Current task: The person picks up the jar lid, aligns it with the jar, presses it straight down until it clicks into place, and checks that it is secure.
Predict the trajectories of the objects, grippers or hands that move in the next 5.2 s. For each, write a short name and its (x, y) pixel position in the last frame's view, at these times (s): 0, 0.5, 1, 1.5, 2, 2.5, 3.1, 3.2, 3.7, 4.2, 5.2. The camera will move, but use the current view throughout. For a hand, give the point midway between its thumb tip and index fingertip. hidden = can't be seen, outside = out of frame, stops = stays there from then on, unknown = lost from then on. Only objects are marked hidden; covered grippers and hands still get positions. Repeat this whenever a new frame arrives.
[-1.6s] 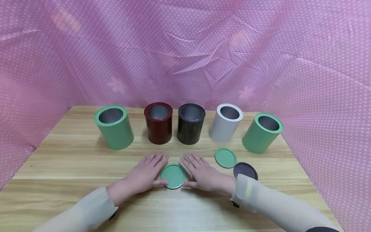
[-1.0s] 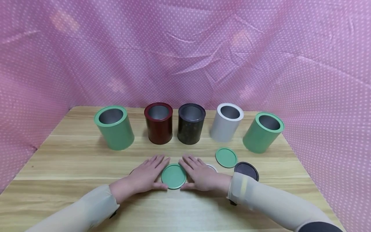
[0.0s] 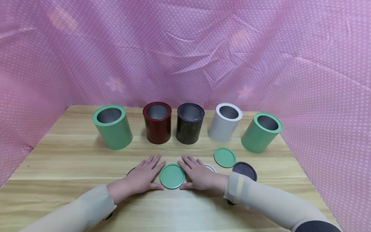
large green round lid: (172, 176) (173, 178) (173, 177) (171, 175) (169, 170) (164, 163) (151, 153) (147, 151) (129, 139) (116, 128) (102, 113)
left hand: (163, 174) (165, 177) (165, 176) (163, 173) (161, 168) (156, 161) (142, 152) (138, 150) (118, 139) (104, 129) (89, 114)
right hand: (176, 173) (178, 175) (177, 175) (175, 172) (174, 168) (168, 162) (156, 151) (153, 149) (133, 137) (123, 125) (109, 111)

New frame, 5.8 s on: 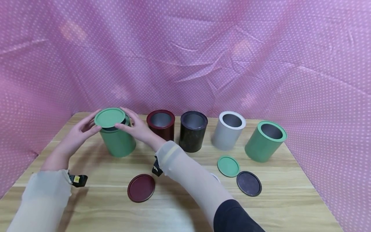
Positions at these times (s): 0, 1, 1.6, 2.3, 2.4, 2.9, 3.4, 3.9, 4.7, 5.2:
large green round lid: (110, 118) (114, 121) (114, 121) (113, 120) (114, 121) (113, 123) stops

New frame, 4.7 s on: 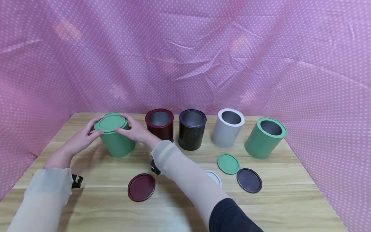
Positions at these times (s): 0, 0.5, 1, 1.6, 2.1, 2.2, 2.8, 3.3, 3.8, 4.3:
left hand: (102, 122) (101, 123) (101, 123) (100, 123) (99, 125) (100, 128) (108, 143) (125, 162) (133, 172) (135, 178)
right hand: (115, 120) (115, 121) (115, 121) (115, 121) (116, 122) (116, 123) (127, 139) (136, 163) (143, 177) (146, 182)

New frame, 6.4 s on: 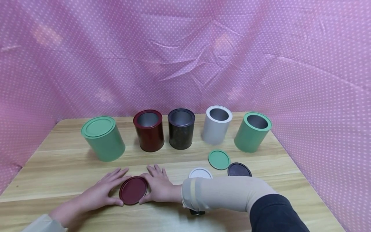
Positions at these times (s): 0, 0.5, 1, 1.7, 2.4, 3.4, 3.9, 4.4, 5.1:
dark red round lid: (133, 190) (131, 184) (130, 179) (127, 169) (127, 158) (135, 132) (139, 121) (146, 119) (146, 114)
left hand: (127, 189) (124, 184) (123, 177) (120, 169) (119, 158) (126, 131) (131, 120) (136, 117) (137, 113)
right hand: (137, 189) (135, 182) (135, 177) (131, 167) (131, 155) (141, 129) (146, 118) (151, 116) (151, 112)

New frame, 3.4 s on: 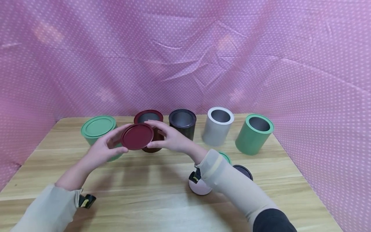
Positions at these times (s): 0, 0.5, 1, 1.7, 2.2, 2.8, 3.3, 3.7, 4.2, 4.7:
dark red round lid: (137, 137) (142, 125) (148, 122) (148, 117) (149, 118) stops
left hand: (128, 136) (133, 124) (138, 121) (139, 117) (139, 118) (142, 118) stops
right hand: (144, 133) (149, 122) (154, 119) (153, 115) (152, 115) (153, 118) stops

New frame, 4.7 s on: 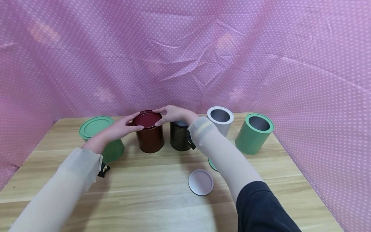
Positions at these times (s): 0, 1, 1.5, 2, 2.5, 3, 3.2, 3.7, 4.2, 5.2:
left hand: (140, 119) (140, 121) (140, 121) (140, 120) (140, 120) (141, 119) (140, 116) (146, 115) (161, 120) (224, 156)
right hand: (151, 117) (152, 119) (152, 119) (152, 119) (151, 118) (151, 115) (153, 112) (162, 113) (186, 118) (234, 149)

